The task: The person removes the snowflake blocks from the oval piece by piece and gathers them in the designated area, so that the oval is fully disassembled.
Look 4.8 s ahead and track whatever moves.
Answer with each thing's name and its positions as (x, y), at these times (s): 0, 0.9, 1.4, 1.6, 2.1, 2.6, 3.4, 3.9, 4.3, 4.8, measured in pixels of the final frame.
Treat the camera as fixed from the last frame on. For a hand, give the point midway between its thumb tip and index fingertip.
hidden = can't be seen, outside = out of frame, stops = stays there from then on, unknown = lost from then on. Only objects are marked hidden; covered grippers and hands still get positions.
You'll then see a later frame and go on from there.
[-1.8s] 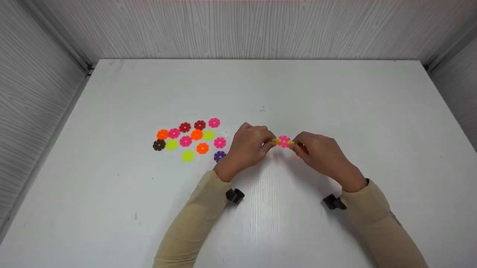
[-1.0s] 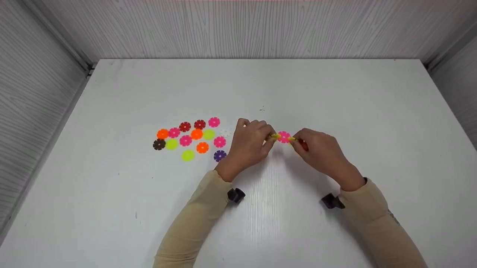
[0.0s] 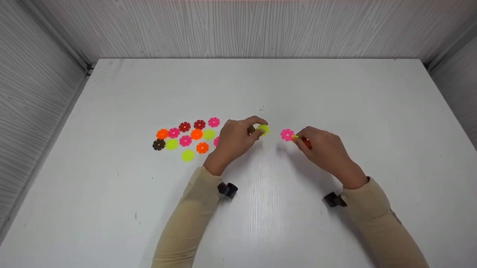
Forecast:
yellow snowflake block: (262, 130) (237, 132) (236, 138) stops
pink snowflake block: (287, 135) (288, 137) (287, 139) (287, 139) (287, 138) (282, 140) (277, 146) (273, 143) (253, 138) (238, 151)
yellow snowflake block: (296, 137) (296, 139) (295, 141) (295, 140) (295, 140) (291, 142) (286, 146) (285, 146) (288, 147) (290, 148)
orange snowflake block: (307, 143) (307, 145) (307, 146) (306, 146) (306, 145) (302, 147) (297, 150) (296, 152) (300, 151) (300, 150)
left hand: (262, 125) (236, 126) (232, 132) (232, 129) (246, 122) (274, 138) (277, 144) (272, 142) (252, 138) (237, 150)
right hand: (293, 139) (293, 141) (294, 142) (294, 142) (293, 141) (289, 143) (283, 146) stops

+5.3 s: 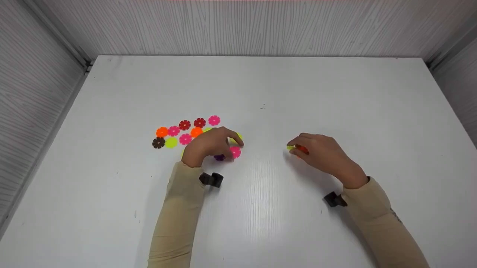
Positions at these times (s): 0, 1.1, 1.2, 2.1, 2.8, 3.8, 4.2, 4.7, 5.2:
yellow snowflake block: (291, 147) (284, 150) (283, 150) (276, 144) (273, 142) (271, 140) (268, 141) (261, 134) (253, 130)
orange snowflake block: (301, 150) (296, 149) (296, 148) (285, 148) (282, 145) (279, 145) (280, 145) (285, 142) (285, 142)
left hand: (236, 149) (276, 147) (277, 148) (270, 143) (267, 140) (269, 138) (267, 138) (260, 131) (253, 126)

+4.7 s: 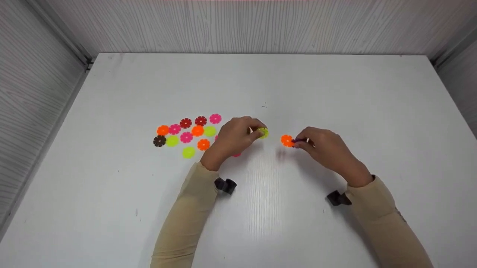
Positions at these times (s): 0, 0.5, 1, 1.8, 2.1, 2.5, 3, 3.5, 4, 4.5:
yellow snowflake block: (262, 132) (255, 128) (252, 137) (251, 142) stops
orange snowflake block: (287, 141) (287, 140) (287, 143) (286, 144) (284, 144) (282, 146) (278, 146) (275, 147) (251, 126) (239, 120)
purple snowflake block: (296, 142) (296, 141) (296, 144) (295, 145) (294, 146) (291, 147) (289, 147) (286, 149) (290, 146) (289, 145)
left hand: (262, 129) (255, 124) (249, 131) (254, 129) (270, 136) (278, 144) (280, 146) (277, 146) (254, 125) (242, 117)
right hand: (292, 143) (292, 142) (292, 145) (290, 146) (289, 146) (287, 147) (284, 147) (283, 149) (287, 145) (285, 145)

